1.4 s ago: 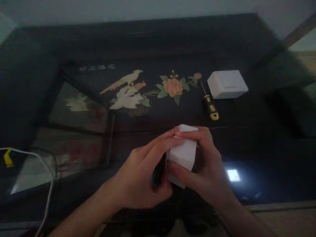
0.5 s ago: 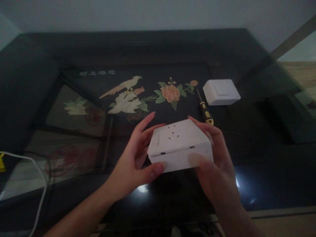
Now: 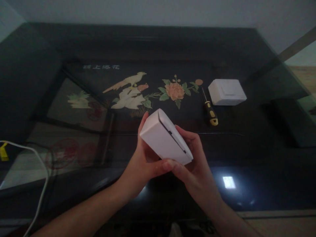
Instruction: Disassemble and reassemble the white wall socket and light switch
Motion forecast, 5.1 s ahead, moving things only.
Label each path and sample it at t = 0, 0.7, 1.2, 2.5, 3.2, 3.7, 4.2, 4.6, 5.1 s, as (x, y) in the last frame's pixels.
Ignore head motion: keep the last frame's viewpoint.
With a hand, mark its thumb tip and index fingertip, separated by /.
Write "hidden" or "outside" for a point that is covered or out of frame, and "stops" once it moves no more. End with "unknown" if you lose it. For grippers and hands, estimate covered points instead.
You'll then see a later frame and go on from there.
white wall socket box: (163, 138) (157, 136) (161, 134) (167, 136) (168, 136) (168, 139) (169, 140) (171, 142) (165, 140)
white socket cover frame: (176, 135) (171, 134) (174, 134) (182, 141) (185, 142) (185, 143) (187, 144) (189, 148) (193, 136)
left hand: (175, 160)/(149, 116) (173, 150)/(149, 111) (178, 158)/(152, 109) (180, 163)/(161, 117) (179, 163)/(161, 121) (178, 163)/(162, 121) (183, 167)/(161, 121) (181, 167)/(165, 128) (182, 166)/(158, 119)
right hand: (167, 162)/(177, 132) (168, 160)/(169, 130) (174, 163)/(168, 131) (176, 165)/(171, 133) (180, 163)/(175, 135) (181, 161)/(175, 132) (182, 162)/(174, 132) (186, 160)/(185, 128) (200, 142)/(195, 127)

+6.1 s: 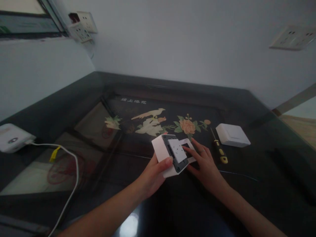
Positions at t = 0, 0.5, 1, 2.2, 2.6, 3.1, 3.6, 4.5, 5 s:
white wall socket box: (170, 155) (176, 167) (187, 174) (188, 177) stops
white socket cover frame: (188, 150) (174, 137) (178, 143) stops
yellow and black screwdriver: (220, 149) (220, 149) (220, 149) (220, 149) (219, 149) (240, 143) (255, 158) (261, 170) hidden
left hand: (173, 159)/(170, 137) (187, 185)/(173, 138) (199, 214)/(181, 147) (181, 193)/(185, 159) (188, 192)/(192, 160) (187, 194)/(192, 158) (185, 192)/(191, 158) (191, 199)/(192, 157) (188, 194)/(191, 158)
right hand: (187, 162)/(183, 149) (184, 155)/(175, 144) (199, 172)/(189, 160) (220, 152)/(215, 147) (212, 152)/(219, 143) (243, 149)/(246, 142) (260, 155)/(257, 154) (248, 163)/(262, 163) unknown

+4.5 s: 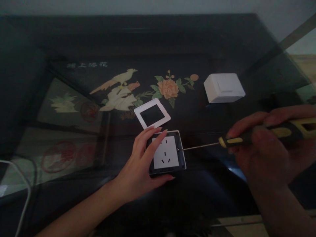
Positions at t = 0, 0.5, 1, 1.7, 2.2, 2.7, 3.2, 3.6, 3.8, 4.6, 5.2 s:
left hand: (171, 172)/(167, 131) (168, 167)/(166, 131) (168, 168)/(166, 131) (166, 168)/(163, 131) (165, 167)/(161, 131) (165, 167)/(163, 131) (169, 170)/(166, 132) (168, 166)/(167, 133) stops

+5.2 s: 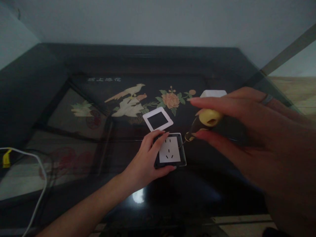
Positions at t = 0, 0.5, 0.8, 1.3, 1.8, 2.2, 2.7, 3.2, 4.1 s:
yellow and black screwdriver: (202, 123) (202, 121) (200, 124) (201, 123) (201, 124) (205, 127) (207, 127) (208, 128) (209, 130)
right hand: (201, 124)/(190, 105) (204, 128)/(190, 100) (192, 126)/(188, 110) (200, 126)/(191, 103) (208, 125)/(188, 105) (212, 131)/(200, 105) (215, 133)/(197, 104) (211, 137)/(198, 112) (216, 136)/(198, 109)

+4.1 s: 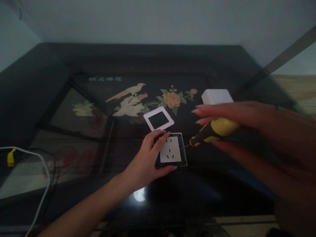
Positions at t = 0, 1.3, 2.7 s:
yellow and black screwdriver: (211, 131) hidden (184, 129)
left hand: (172, 166)/(170, 134) (172, 166)/(172, 134) (158, 139)/(163, 133)

